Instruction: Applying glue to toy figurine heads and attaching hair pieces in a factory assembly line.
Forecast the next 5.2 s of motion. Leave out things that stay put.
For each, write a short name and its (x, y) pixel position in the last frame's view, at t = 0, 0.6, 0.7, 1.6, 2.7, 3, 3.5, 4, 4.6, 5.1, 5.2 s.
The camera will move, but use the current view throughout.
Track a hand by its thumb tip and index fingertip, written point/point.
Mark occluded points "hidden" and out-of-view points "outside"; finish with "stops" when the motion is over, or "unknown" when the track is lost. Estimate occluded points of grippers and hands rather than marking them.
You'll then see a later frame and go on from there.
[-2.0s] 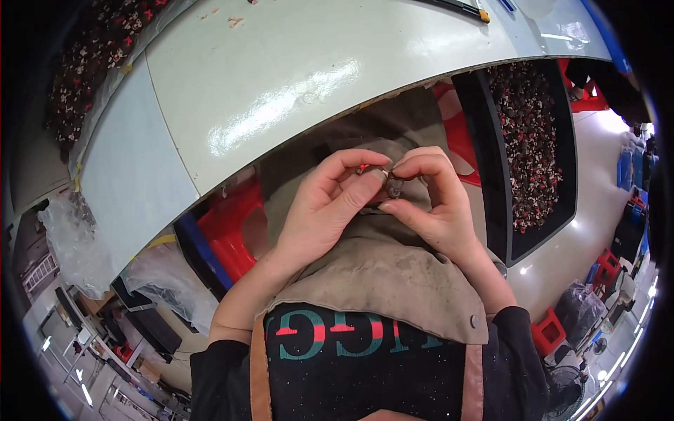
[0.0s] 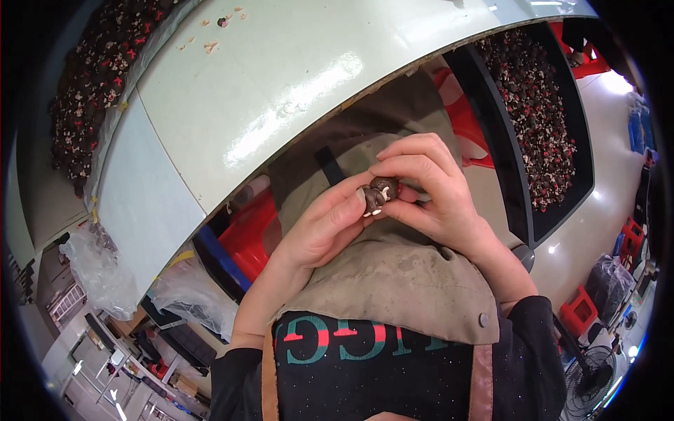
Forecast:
small brown doll figurine with red bow: (379, 195) (380, 197) (378, 192) (371, 169) (377, 183) (376, 183) (378, 183) (378, 194) (378, 200) stops
left hand: (358, 191)/(400, 176) (358, 193)/(401, 180) (349, 185)/(394, 175) (343, 162)/(384, 163) (363, 180)/(397, 166) (362, 179)/(392, 167) (368, 181)/(390, 170) (371, 196)/(388, 175) (385, 207)/(388, 180) stops
right hand: (390, 197)/(382, 167) (379, 203)/(381, 172) (378, 201)/(378, 168) (395, 174)/(373, 151) (401, 187)/(372, 154) (401, 185)/(372, 155) (395, 194)/(371, 161) (401, 196)/(375, 169) (409, 197)/(390, 176) stops

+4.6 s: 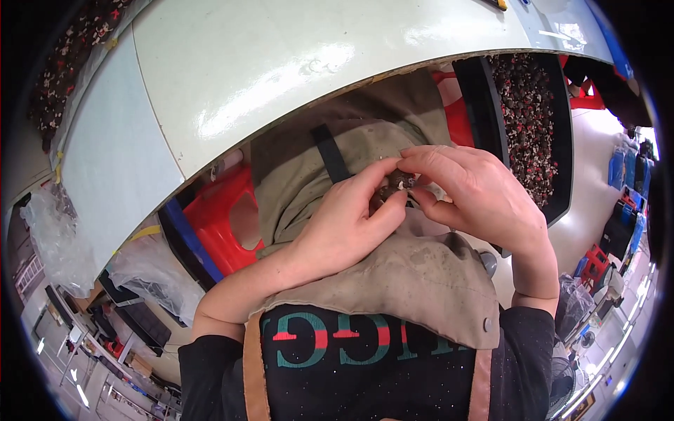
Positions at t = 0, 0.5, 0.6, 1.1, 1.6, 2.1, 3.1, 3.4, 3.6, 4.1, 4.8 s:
small brown doll figurine with red bow: (393, 188) (391, 193) (393, 191) (402, 186) (357, 186) (360, 201) (371, 222) (372, 225) (367, 231) (372, 238) (354, 237)
small blue-handled screwdriver: hidden outside outside outside outside hidden (435, 217) (436, 216) (437, 222) (447, 236) (413, 235)
left hand: (402, 197)/(403, 168) (403, 204)/(400, 174) (406, 202)/(403, 171) (404, 189)/(414, 148) (351, 179)/(378, 147) (366, 224)/(379, 165) (386, 252)/(398, 192) (381, 254)/(400, 196) (389, 262)/(401, 200) (396, 260)/(400, 206) (374, 255)/(392, 220)
right hand: (428, 190)/(413, 164) (425, 197)/(412, 169) (427, 195)/(415, 167) (536, 103)/(534, 71) unknown

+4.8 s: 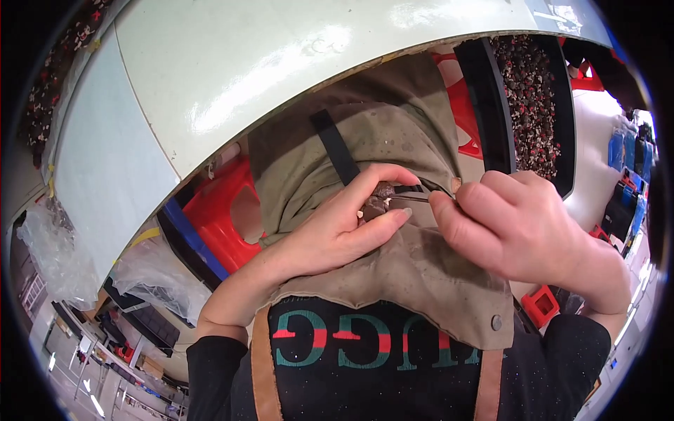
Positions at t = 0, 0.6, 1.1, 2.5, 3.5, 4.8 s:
small brown doll figurine with red bow: (376, 202) (383, 195) (373, 183) (358, 163) (374, 196) (362, 189)
small blue-handled screwdriver: (427, 200) (425, 197) (419, 187) (405, 164) (430, 204) (397, 188)
left hand: (398, 217)/(411, 183) (404, 206)/(414, 180) (397, 191)/(404, 165) (370, 168)/(378, 154) (394, 206)/(399, 177) (387, 204)/(386, 160)
right hand: (466, 220)/(448, 204) (466, 220)/(450, 200) (444, 201)/(436, 187) (431, 186)/(421, 168) (442, 215)/(429, 199) (430, 196)/(414, 181)

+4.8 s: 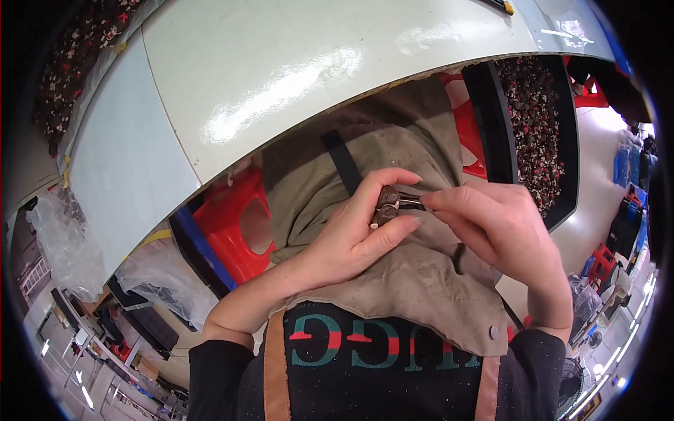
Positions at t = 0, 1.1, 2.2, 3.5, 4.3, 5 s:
small brown doll figurine with red bow: (385, 205) (389, 190) (396, 192) (410, 188) (409, 188) (400, 172)
small blue-handled screwdriver: (421, 204) (472, 186) hidden outside stops
left hand: (410, 221)/(409, 177) (404, 207)/(411, 174) (405, 212)/(409, 168) (396, 184)/(423, 139) (392, 187)/(425, 163) (390, 167)/(421, 145)
right hand: (453, 214)/(438, 197) (513, 191)/(505, 173) outside (420, 203)/(419, 156) (407, 208)/(409, 150) (399, 191)/(401, 142)

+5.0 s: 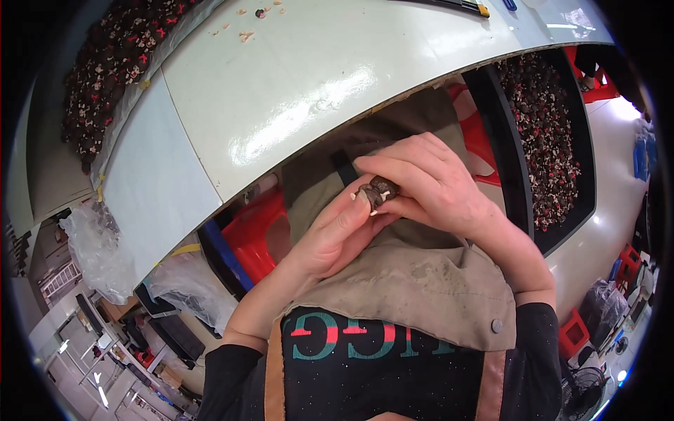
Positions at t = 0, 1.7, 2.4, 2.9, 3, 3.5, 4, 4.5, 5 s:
small brown doll figurine with red bow: (376, 194) (364, 190) (360, 213) stops
white glue bottle with blue nozzle: outside outside (468, 207) (453, 205) (452, 205) (454, 209) (460, 214) (445, 217) (440, 224)
left hand: (361, 191)/(398, 168) (371, 217)/(357, 156) (361, 236)/(375, 182) (360, 237)/(374, 182) (361, 237)/(374, 183) (364, 236)/(379, 184) (365, 242)/(374, 185) (371, 247)/(371, 182) (374, 250)/(370, 184)
right hand: (380, 209)/(374, 170) outside (462, 256)/(484, 190) (447, 241)/(467, 193) (447, 240)/(467, 192) (452, 252)/(473, 192) (451, 257)/(474, 201) (435, 257)/(461, 198) (434, 251)/(462, 211)

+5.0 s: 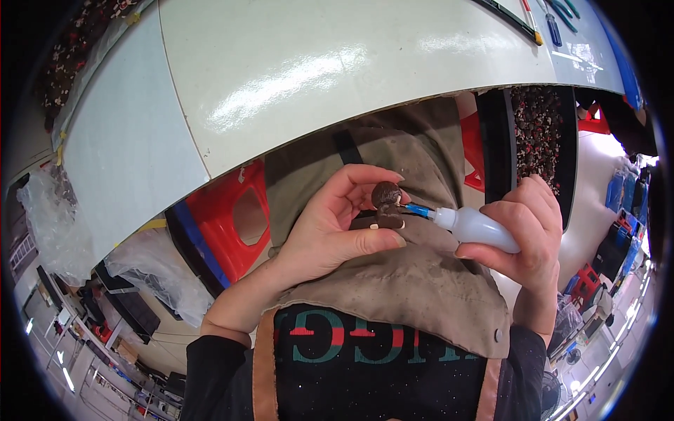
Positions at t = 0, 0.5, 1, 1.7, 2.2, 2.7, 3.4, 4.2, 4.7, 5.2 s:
small brown doll figurine with red bow: (386, 205) (393, 204) (384, 177) (399, 170) (423, 178) (419, 152) (381, 92) (339, 56) (329, 54) (338, 36)
white glue bottle with blue nozzle: (476, 228) (475, 219) (525, 180) (577, 33) stops
left hand: (400, 248)/(395, 172) (400, 240)/(391, 176) (401, 205)/(389, 150) (383, 157)/(409, 136) (418, 169)/(431, 148) (423, 128)/(438, 123) (381, 39)/(389, 80) (308, 18)/(373, 45) (280, 3)/(360, 41) outside/(362, 31)
right hand: (458, 253)/(494, 218) (453, 249)/(482, 208) (529, 206)/(516, 163) (596, 65)/(601, 58) (419, 194)/(442, 133) (416, 157)/(432, 104) (380, 108)/(395, 39) (339, 99)/(385, 57) (333, 115)/(375, 64) (332, 65)/outside

